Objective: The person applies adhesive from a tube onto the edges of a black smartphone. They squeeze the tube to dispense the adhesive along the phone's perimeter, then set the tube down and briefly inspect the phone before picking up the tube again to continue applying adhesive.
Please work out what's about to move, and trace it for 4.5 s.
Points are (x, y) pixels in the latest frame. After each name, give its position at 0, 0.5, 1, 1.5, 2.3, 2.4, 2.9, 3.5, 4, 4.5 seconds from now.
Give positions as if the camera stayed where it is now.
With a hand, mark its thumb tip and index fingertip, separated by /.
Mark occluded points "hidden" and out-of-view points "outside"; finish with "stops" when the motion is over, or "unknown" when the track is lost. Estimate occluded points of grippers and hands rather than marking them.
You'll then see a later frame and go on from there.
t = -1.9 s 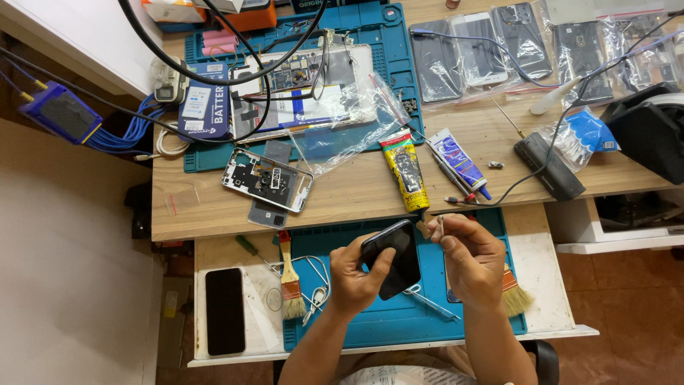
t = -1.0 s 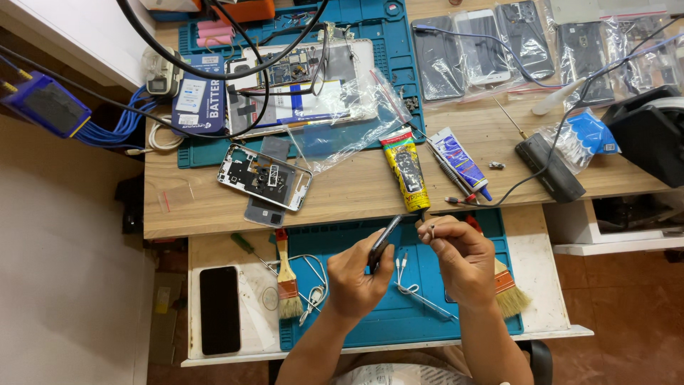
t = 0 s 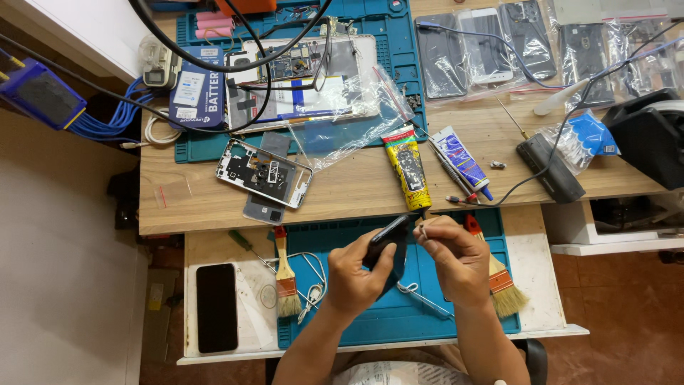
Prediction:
black smartphone: (389, 248) (390, 277) (382, 278) (378, 276) (366, 256) (371, 257) (377, 252) (366, 230) stops
yellow adhesive tube: (408, 169) (408, 169) (408, 169) (408, 169) (408, 169) (408, 169) (408, 169) (408, 169) (415, 182) (511, 218)
thin white cotton swab: (422, 231) (429, 239) (420, 234) (420, 230) (422, 256) stops
left hand: (393, 248)/(388, 231) (390, 239)/(389, 241) (384, 241)/(388, 239) (379, 238)/(385, 235) (359, 224)/(367, 209) (364, 226)/(366, 208) (368, 221)/(366, 215) (364, 220)/(361, 208) stops
right hand: (426, 243)/(425, 232) (436, 249)/(432, 237) (429, 243)/(422, 229) (430, 243)/(422, 229) (421, 271)/(420, 254) (424, 279)/(410, 262) (387, 260)/(388, 257) (416, 181)/(438, 169) (403, 204)/(427, 170) (494, 261)/(488, 192)

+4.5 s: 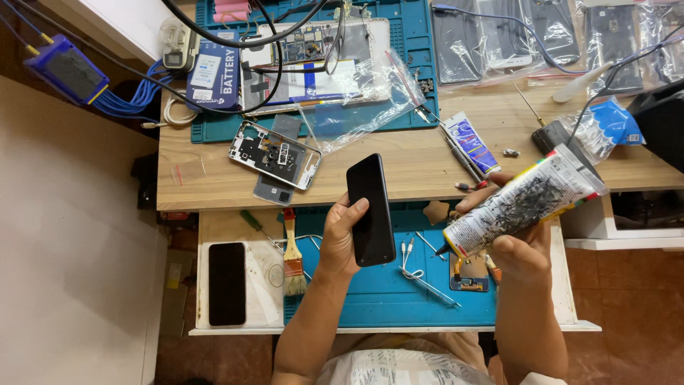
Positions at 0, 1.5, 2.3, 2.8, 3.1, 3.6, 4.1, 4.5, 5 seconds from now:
black smartphone: (371, 210) (471, 122) stops
yellow adhesive tube: (520, 202) (566, 195) (557, 199) (556, 198) (555, 193) (554, 191) (553, 194) (554, 191) (554, 187)
left hand: (367, 202)/(369, 192) (483, 109)/(484, 109) (481, 109)/(477, 112) stops
right hand: (498, 243)/(496, 174) (566, 201)/(596, 171) (569, 202)/(573, 175) (567, 200)/(597, 174) (568, 197)/(595, 169) (566, 193)/(599, 163) (564, 196)/(604, 168) (563, 193)/(604, 166) (564, 189)/(599, 162)

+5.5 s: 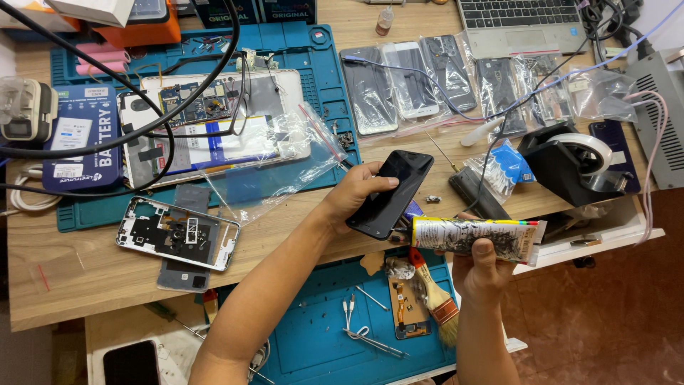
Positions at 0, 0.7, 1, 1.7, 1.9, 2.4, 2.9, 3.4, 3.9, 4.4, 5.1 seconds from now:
yellow adhesive tube: (474, 237) (475, 237) (475, 236) (476, 236) (476, 235) (477, 233) (479, 232) (481, 231) (482, 229) stops
right hand: (480, 244)/(509, 213) (483, 245)/(508, 212) (483, 244)/(508, 212) (486, 242)/(508, 211) (485, 240)/(507, 211) (486, 239)/(507, 210) (489, 237)/(516, 211) (493, 236)/(509, 208) (491, 236)/(510, 210) (491, 234)/(512, 210) (493, 230)/(510, 208)

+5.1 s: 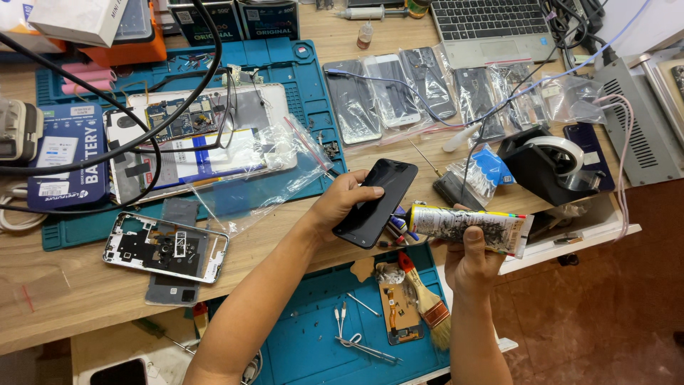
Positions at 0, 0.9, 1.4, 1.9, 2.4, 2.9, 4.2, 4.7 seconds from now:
yellow adhesive tube: (467, 228) (470, 225) (470, 224) (471, 224) (471, 223) (472, 222) (477, 220) (479, 219)
right hand: (475, 231)/(490, 209) (477, 229)/(492, 209) (481, 228)/(492, 209) (481, 228)/(493, 209) (480, 228)/(492, 209) (481, 225)/(491, 208) (486, 224)/(498, 209) (488, 224)/(498, 210)

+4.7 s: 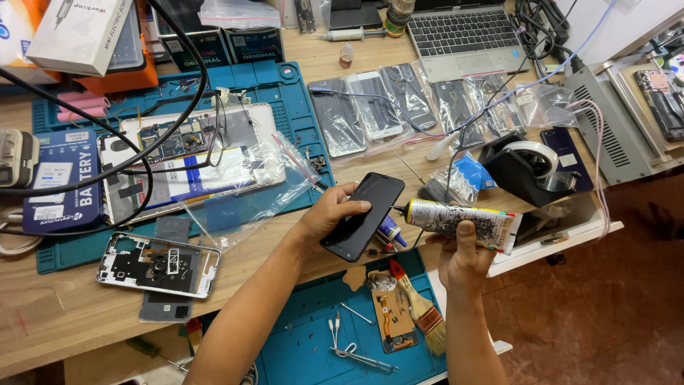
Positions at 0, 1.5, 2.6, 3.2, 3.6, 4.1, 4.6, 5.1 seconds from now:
black smartphone: (363, 216) (365, 219) (365, 221) (365, 221) (366, 223) (356, 199) (331, 176) (335, 182)
yellow adhesive tube: (461, 222) (469, 221) (474, 218) (476, 217) (478, 217) (483, 208) (466, 212) (459, 227)
left hand: (372, 203)/(372, 198) (376, 208)/(376, 202) (377, 210)/(379, 202) (377, 211)/(380, 203) (378, 212)/(380, 204) (359, 189)/(362, 184) (329, 164)/(332, 161) (336, 169)/(338, 164)
right hand: (469, 226)/(478, 212) (483, 216)/(481, 209) (483, 217)/(488, 206) (488, 216)/(491, 202) (489, 217)/(493, 204) (510, 215)/(476, 207) (488, 220)/(462, 213) (477, 229)/(452, 217)

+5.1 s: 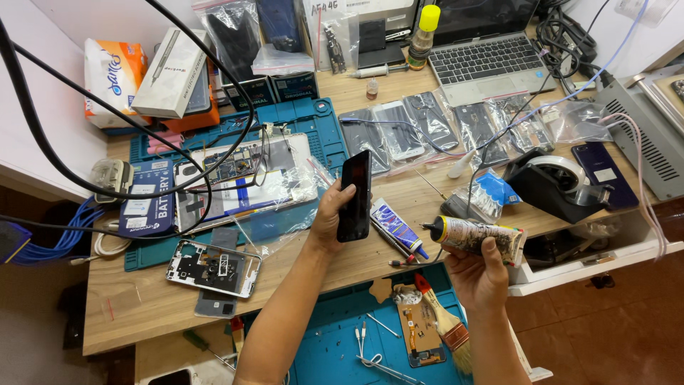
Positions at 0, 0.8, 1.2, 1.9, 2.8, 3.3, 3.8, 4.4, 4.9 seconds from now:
black smartphone: (355, 196) (350, 217) (341, 234) (347, 237) (358, 262) (358, 265) (353, 261) (346, 274) (349, 273)
yellow adhesive tube: (477, 238) (470, 250) (466, 262) (458, 274) (479, 260) (489, 256) (467, 269) (416, 286) (410, 284)
left hand: (355, 184)/(358, 180) (352, 215)/(341, 199) (340, 237)/(330, 224) (344, 241)/(340, 226) (360, 278)/(348, 247) (352, 277)/(348, 243) (349, 277)/(337, 262) (346, 287)/(336, 272) (346, 294)/(340, 275)
right hand: (495, 240)/(470, 229) (482, 254)/(462, 235) (474, 268)/(469, 238) (456, 286)/(464, 261) (493, 265)/(479, 240) (502, 262)/(494, 241) (477, 276)/(466, 254) (416, 293)/(418, 268) (408, 292)/(406, 270)

